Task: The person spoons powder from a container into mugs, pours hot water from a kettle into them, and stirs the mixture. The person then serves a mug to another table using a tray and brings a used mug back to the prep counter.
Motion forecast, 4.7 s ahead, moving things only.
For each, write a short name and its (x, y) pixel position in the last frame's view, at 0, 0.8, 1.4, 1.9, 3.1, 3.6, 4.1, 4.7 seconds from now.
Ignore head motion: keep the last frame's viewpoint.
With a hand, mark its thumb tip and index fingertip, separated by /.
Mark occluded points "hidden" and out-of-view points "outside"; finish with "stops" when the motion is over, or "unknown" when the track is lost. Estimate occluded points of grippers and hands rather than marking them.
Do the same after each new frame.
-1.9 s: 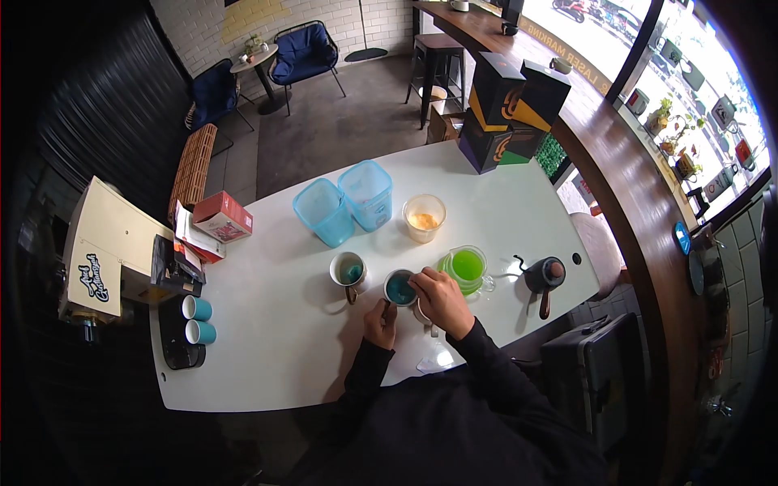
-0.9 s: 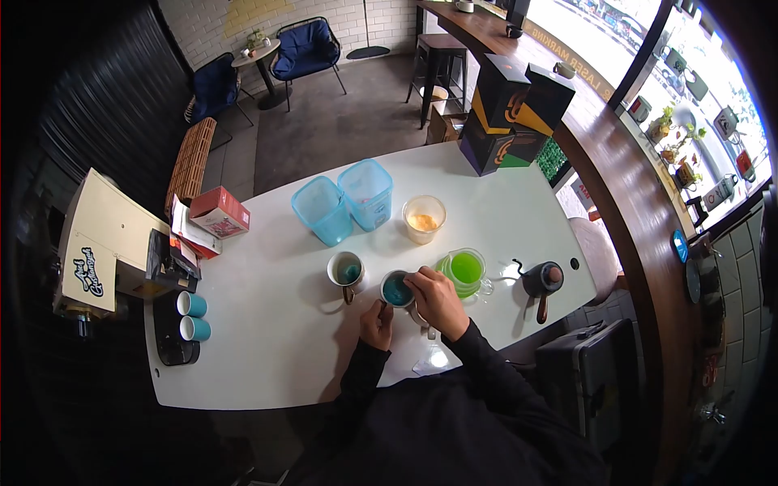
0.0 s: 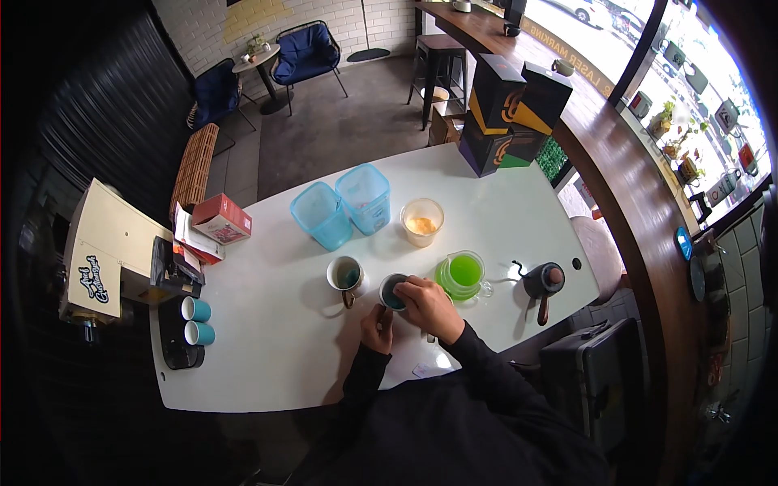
metal spoon: hidden hidden hidden (405, 290) (481, 279) (495, 288) (496, 308) (499, 406)
left hand: (391, 309)/(385, 317) (392, 309)/(386, 319) (393, 311)/(387, 319) (391, 310)/(385, 318) (400, 312)/(387, 321) (405, 311)/(390, 316) (399, 322)/(384, 326) (387, 328)/(374, 321)
right hand: (403, 295)/(400, 292) (402, 297)/(400, 294) (404, 293)/(401, 289) (421, 294)/(416, 288) (516, 284)/(504, 280) (534, 299)/(522, 294) (531, 326)/(520, 318) (513, 437)/(512, 422)

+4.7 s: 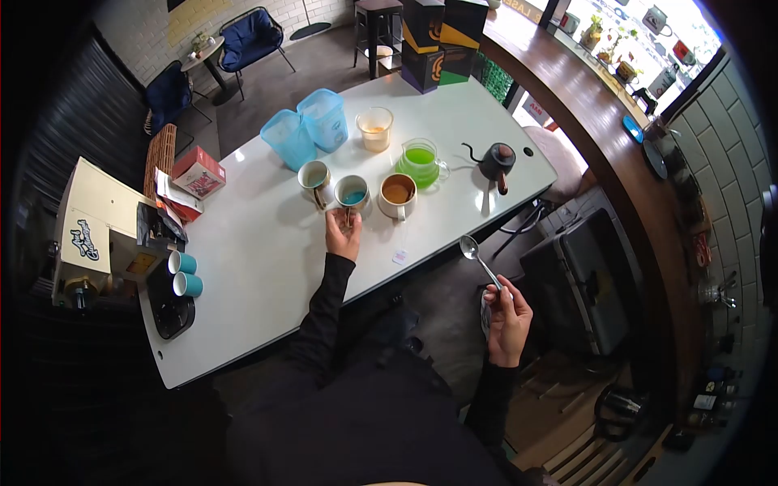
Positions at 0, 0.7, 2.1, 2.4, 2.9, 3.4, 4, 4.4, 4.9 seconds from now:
metal spoon: (483, 264) (432, 208) (404, 203) stops
round dark serving tray: hidden hidden outside outside outside outside (420, 407) (323, 380) (302, 339)
left hand: (360, 217)/(347, 213) (355, 219)/(347, 217) (390, 296)/(383, 291) (454, 410)/(455, 405) outside outside/(462, 482) (362, 396)/(372, 381) (253, 376)/(273, 369) (238, 352)/(258, 338)
right hand: (505, 288)/(500, 275) (451, 228)/(450, 220) (479, 288)/(480, 278) (492, 457)/(493, 450) outside outside (462, 453)/(464, 445) (384, 410)/(381, 411) (398, 319)/(389, 315)

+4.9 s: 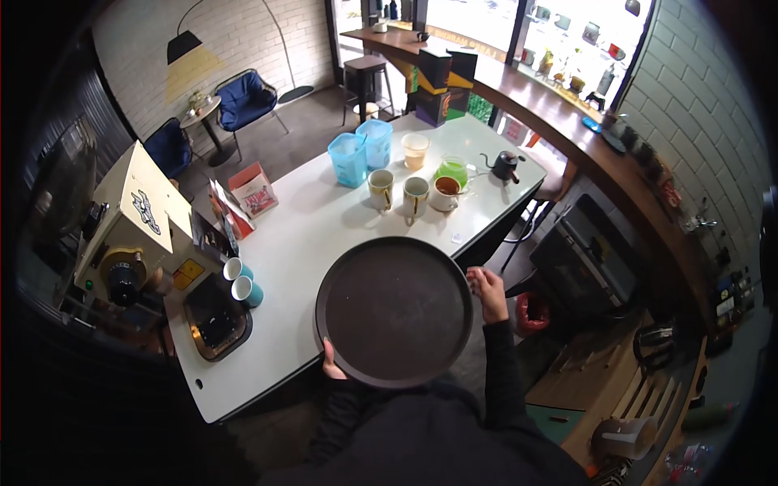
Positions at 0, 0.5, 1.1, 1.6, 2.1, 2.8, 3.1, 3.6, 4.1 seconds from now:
tall mug with gold handle: (416, 196) (416, 196) (422, 209) (449, 244) (370, 372) (248, 470) (204, 466) (163, 422) (140, 375)
round dark serving tray: (394, 312) (392, 307) (400, 309) (416, 312) (382, 379) (265, 466) (214, 463) (171, 422) (144, 383)
left hand: (324, 340)/(345, 323) (334, 347)/(344, 331) (345, 351)/(359, 329) (355, 349)/(373, 326) (321, 427)/(335, 400) outside outside (160, 456)/(163, 447) (119, 387)/(124, 384)
right hand: (477, 269)/(468, 271) (417, 218)/(416, 213) (427, 217)/(429, 226) (469, 252)/(470, 266) (396, 382)/(406, 388) (256, 432)/(255, 418) (200, 413)/(203, 413) (168, 386)/(178, 379) (158, 372)/(168, 371)

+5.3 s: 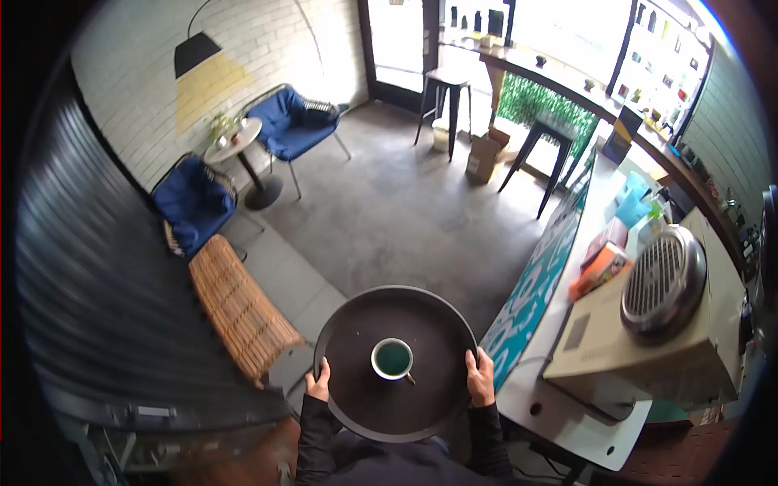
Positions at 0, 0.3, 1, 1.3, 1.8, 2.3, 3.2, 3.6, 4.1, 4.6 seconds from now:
tall mug with gold handle: (391, 360) (389, 269) (394, 134) (417, 104) (445, 77) (461, 55) (465, 52) stops
round dark serving tray: (395, 363) (384, 271) (389, 133) (412, 100) (438, 75) (460, 56) stops
wide white mug: (486, 41) (486, 41) (486, 41) (486, 41) (486, 41) (486, 41) (486, 41) (486, 41) (489, 45) (509, 50)
left hand: (324, 365)/(324, 370) (326, 272)/(325, 258) (343, 131)/(352, 138) (368, 97)/(379, 98) (403, 76)/(409, 79) (432, 53)/(436, 56) (437, 48)/(441, 51) stops
right hand: (468, 355)/(467, 363) (453, 270)/(449, 274) (436, 128)/(434, 133) (453, 104)/(450, 108) (472, 75)/(469, 78) (488, 56)/(488, 59) (490, 52)/(493, 55) (485, 40)/(496, 40) (486, 45)/(495, 46) (506, 50)/(516, 53)

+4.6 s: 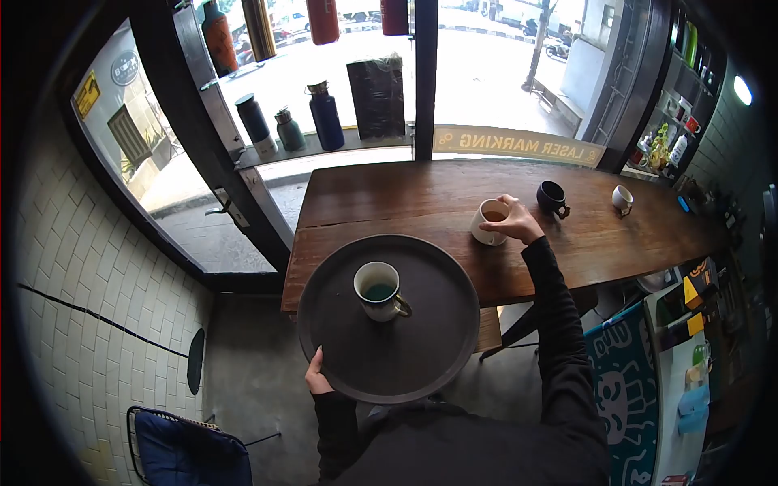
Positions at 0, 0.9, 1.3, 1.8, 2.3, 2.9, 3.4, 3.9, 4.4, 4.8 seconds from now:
tall mug with gold handle: (378, 290) (379, 289) (386, 261) (412, 200) (406, 206) stops
round dark serving tray: (388, 318) (387, 319) (386, 319) (388, 317) (388, 317) (391, 317) (397, 318) (400, 327) (409, 341) (403, 372)
wide white mug: (491, 222) (483, 222) (483, 222) (483, 222) (483, 222) (483, 222) (490, 224) (494, 235) (492, 301) (425, 372)
left hand: (316, 349)/(329, 338) (319, 349)/(333, 339) (318, 348)/(331, 337) (318, 347)/(331, 337) (318, 348)/(330, 336) (319, 349)/(329, 337) (320, 357)/(328, 346) (333, 367)/(341, 355) (337, 387)/(351, 367) (336, 428)/(351, 405)
right hand: (482, 226)/(496, 205) (382, 319)/(370, 258) (379, 277)/(383, 234) (397, 206)/(415, 176) (393, 215)/(412, 179) (471, 208)/(482, 198) (501, 232)/(497, 242) (501, 235)/(497, 249) (504, 294)/(494, 312) (452, 366)/(451, 382)

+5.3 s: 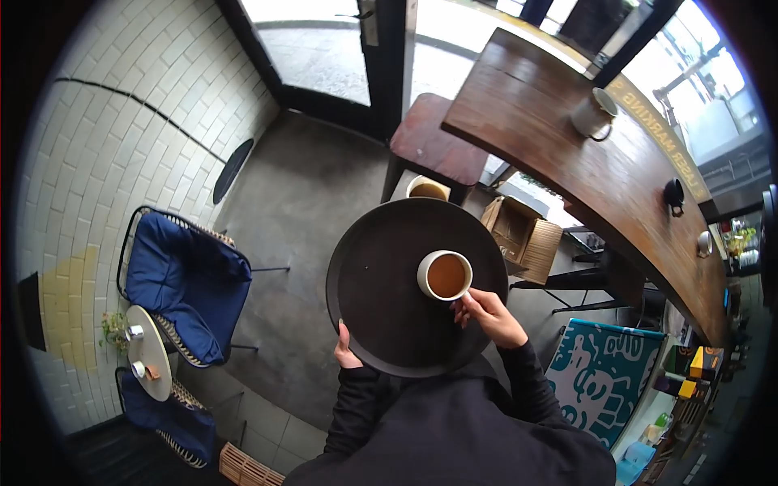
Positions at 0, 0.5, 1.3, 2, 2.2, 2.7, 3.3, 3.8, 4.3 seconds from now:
round dark serving tray: (416, 288) (361, 305) (410, 304) (410, 300) (408, 301) (403, 304) (444, 302) (511, 426) outside
wide white mug: (445, 276) (386, 235) (421, 201) (431, 192) (425, 187) (414, 194) (450, 301) (522, 449) outside
left hand: (337, 324)/(359, 305) (321, 341)/(333, 328) (378, 339)/(387, 331) (377, 335)/(387, 328) unknown
right hand: (466, 294)/(454, 307) (411, 253)/(405, 263) (436, 200)/(436, 205) (436, 199)/(446, 196) (441, 199)/(445, 197) (437, 201)/(435, 209) (461, 317)/(453, 331) (515, 484)/(518, 481) outside

